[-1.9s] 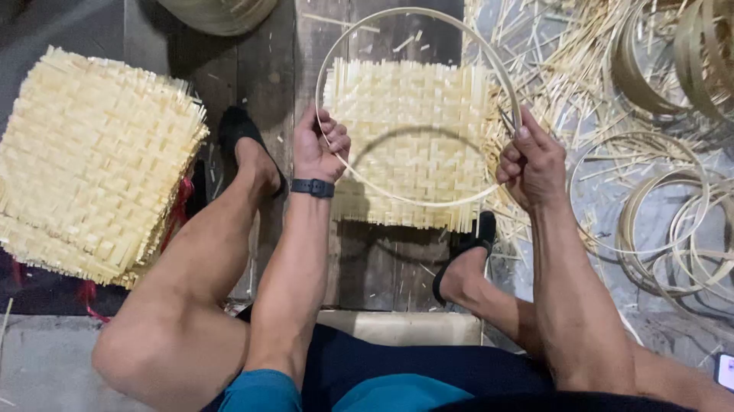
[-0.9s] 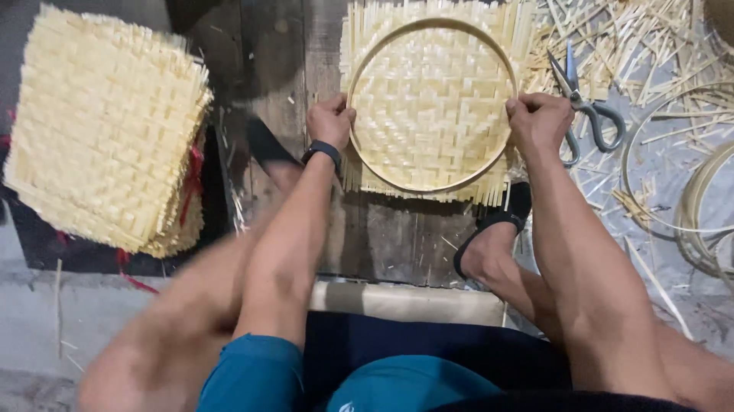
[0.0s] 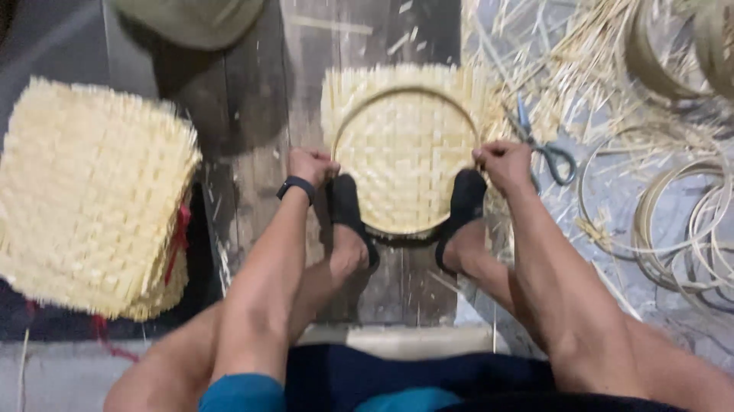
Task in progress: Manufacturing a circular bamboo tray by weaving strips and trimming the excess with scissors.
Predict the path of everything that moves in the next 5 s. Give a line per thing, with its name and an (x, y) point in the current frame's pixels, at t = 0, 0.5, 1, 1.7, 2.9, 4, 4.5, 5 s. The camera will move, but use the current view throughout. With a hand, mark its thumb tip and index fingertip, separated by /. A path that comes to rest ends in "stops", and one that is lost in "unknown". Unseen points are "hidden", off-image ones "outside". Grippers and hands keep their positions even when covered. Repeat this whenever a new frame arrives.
thin bamboo hoop: (406, 161) (419, 154) (403, 169) (402, 163) (411, 158) (392, 173) (397, 174) (401, 173)
woven bamboo mat: (407, 154) (420, 144) (403, 164) (402, 163) (411, 158) (392, 169) (397, 173) (401, 171)
round wooden mold: hidden hidden hidden hidden (411, 158) (393, 172) (398, 174) (402, 173)
large metal scissors: (533, 144) (533, 144) (533, 144) (533, 144) (533, 144) (511, 162) (476, 161) (469, 147)
left hand: (336, 166)/(331, 162) (397, 91)/(398, 89) (389, 87)/(384, 98) (322, 126)/(320, 134) (349, 148)/(346, 140) (424, 191)/(417, 138) (423, 203)/(423, 150) (418, 212)/(431, 158)
right hand: (478, 146)/(482, 147) (379, 226)/(373, 192) (415, 89)/(420, 109) (521, 102)/(517, 113) (486, 152)/(470, 156) (509, 197)/(531, 174) (474, 182)/(496, 165) (473, 167)/(495, 161)

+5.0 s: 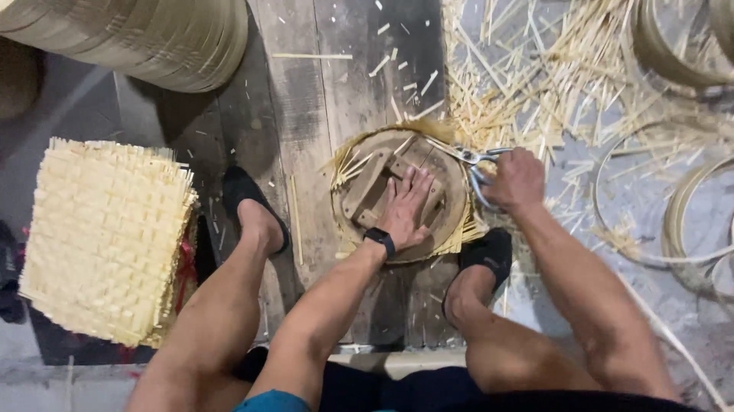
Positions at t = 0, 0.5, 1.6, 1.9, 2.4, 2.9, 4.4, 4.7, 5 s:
large metal scissors: (473, 159) (483, 174) (460, 155) (482, 166) (470, 162) (459, 160) (472, 165) (457, 155) (457, 154)
left hand: (422, 232)/(427, 178) (437, 210)/(394, 178) (411, 249)/(413, 195) (388, 251)/(411, 206) (439, 205)/(402, 170) (426, 236)/(420, 176) (416, 250)/(409, 200) (412, 254)/(411, 203) (391, 258)/(411, 212)
right hand: (482, 178)/(507, 169) (486, 187)/(510, 184) (469, 172)/(495, 156) (491, 180)/(512, 170) (474, 184)/(503, 164) (467, 177)/(495, 161) (499, 186)/(505, 174) (485, 170)/(494, 163) (489, 165)/(491, 155)

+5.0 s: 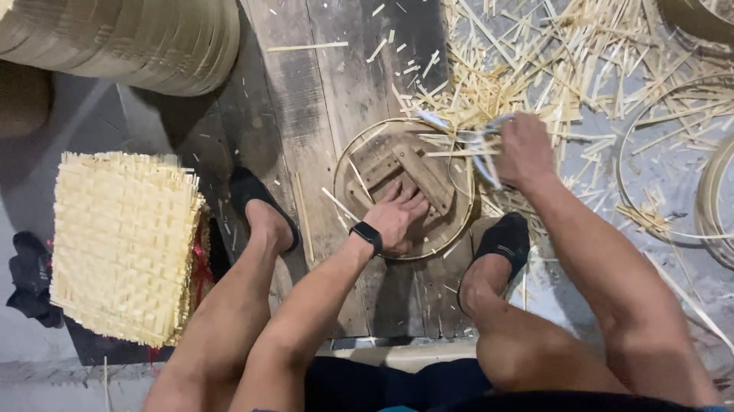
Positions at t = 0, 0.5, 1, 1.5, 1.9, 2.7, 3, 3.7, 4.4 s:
thin bamboo hoop: (404, 189) (404, 193) (406, 197) (403, 200) (404, 196) (397, 176) (376, 166) (339, 121) (385, 155)
woven bamboo mat: (404, 189) (404, 193) (406, 197) (403, 200) (404, 196) (397, 176) (376, 166) (340, 126) (386, 157)
round wooden mold: (404, 190) (404, 195) (406, 200) (403, 202) (404, 199) (398, 178) (385, 169) (441, 169) hidden
large metal scissors: (470, 137) (464, 141) (549, 128) (545, 143) stops
left hand: (405, 247)/(424, 200) (395, 246)/(421, 217) (403, 131)/(401, 123) (419, 128)/(406, 127) (335, 178)/(335, 174) (390, 240)/(387, 236) (361, 223)/(339, 214) (238, 88)/(256, 124) (436, 227)/(445, 192)
right hand: (508, 146)/(510, 136) (488, 159)/(508, 140) (536, 170)/(579, 137) (467, 193)/(476, 196) (479, 201)/(481, 194) (463, 198)/(469, 196) (404, 175)/(413, 148) (502, 180)/(469, 166) (478, 219)/(483, 222)

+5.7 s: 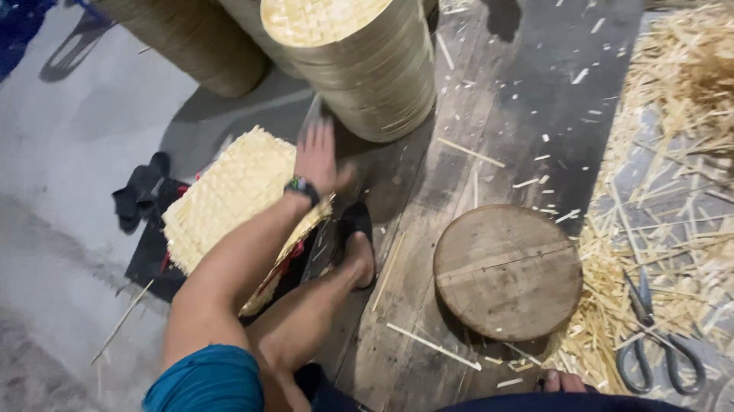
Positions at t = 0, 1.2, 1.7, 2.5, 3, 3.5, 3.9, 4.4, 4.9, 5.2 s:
woven bamboo mat: (241, 206) (500, 250) (524, 296) (560, 303) (514, 275) (493, 275) (532, 289) stops
thin bamboo hoop: outside outside outside outside outside outside outside (635, 304) (593, 289) (592, 289)
left hand: (348, 166)/(319, 119) (467, 315)/(467, 300) (451, 270)/(435, 256) (503, 335)/(503, 334) (441, 266)/(428, 255) (438, 260)/(418, 241) (513, 246)/(506, 209) (507, 207)/(517, 227) (479, 210)/(480, 228) (472, 215)/(476, 232)

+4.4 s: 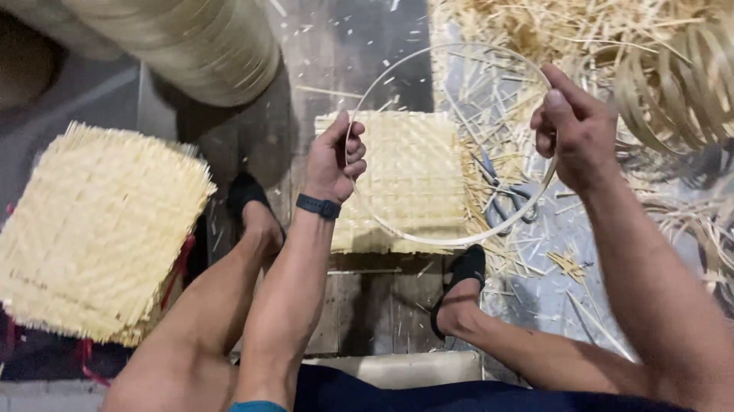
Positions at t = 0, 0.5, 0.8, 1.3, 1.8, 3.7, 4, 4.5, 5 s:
woven bamboo mat: (396, 181) (396, 181) (396, 181) (396, 181) (396, 181) (395, 169) (385, 166) (389, 192) (391, 181)
thin bamboo hoop: (451, 144) (425, 149) (425, 149) (399, 161) (391, 178) (392, 173) (385, 175) (391, 196) (392, 183)
left hand: (344, 115)/(360, 131) (325, 131)/(333, 148) (322, 139)/(332, 153) (309, 165)/(318, 169) (326, 188)/(324, 177) (378, 124)/(370, 128) (374, 126)/(377, 121) (379, 134)/(371, 129) (387, 113)/(372, 132)
right hand: (549, 98)/(542, 74) (529, 144)/(533, 109) (523, 157)/(525, 122) (486, 174)/(486, 147) (458, 180)/(463, 171) (364, 247)/(370, 203) (379, 194)/(379, 171) (403, 128)/(402, 130) (427, 130)/(431, 153)

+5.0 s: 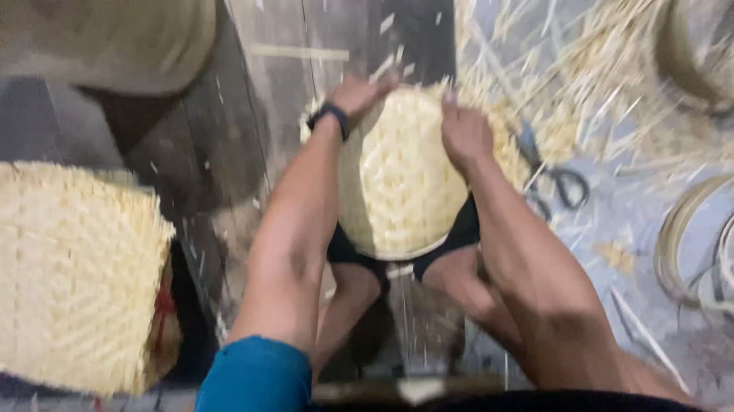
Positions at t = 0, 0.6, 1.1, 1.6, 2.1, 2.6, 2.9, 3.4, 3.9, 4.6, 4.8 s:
round wooden mold: hidden hidden hidden hidden (415, 179) (385, 192) (387, 193) (381, 200) (388, 201) (384, 200) (377, 202)
large metal scissors: (539, 167) (539, 167) (539, 167) (539, 167) (539, 167) (520, 179) (540, 241) (556, 127) (474, 192) (467, 172) (472, 178)
woven bamboo mat: (401, 172) (401, 177) (379, 132) (386, 152) (403, 165) (379, 185) (381, 187) (376, 194) (382, 194) (378, 196) (372, 200)
thin bamboo hoop: (403, 174) (403, 178) (381, 134) (386, 153) (402, 173) (379, 189) (380, 191) (375, 196) (381, 196) (378, 196) (372, 199)
left hand: (397, 81)/(376, 100) (335, 103)/(327, 119) (264, 109)/(280, 128) (295, 148)/(303, 164) (254, 158)/(310, 140) (411, 173)/(340, 156) (431, 171)/(366, 144) (432, 194)/(372, 156) (425, 233)/(417, 173) (400, 248)/(420, 195) (376, 255)/(411, 209)
right hand: (451, 102)/(454, 127) (460, 104)/(462, 131) (529, 85)/(525, 83) (492, 166)/(488, 170) (567, 140)/(508, 133) (524, 215)/(545, 195) (551, 262)/(552, 254) (544, 141)/(554, 151) (471, 207)/(492, 191) (471, 182)/(493, 164) (480, 197)/(494, 188)

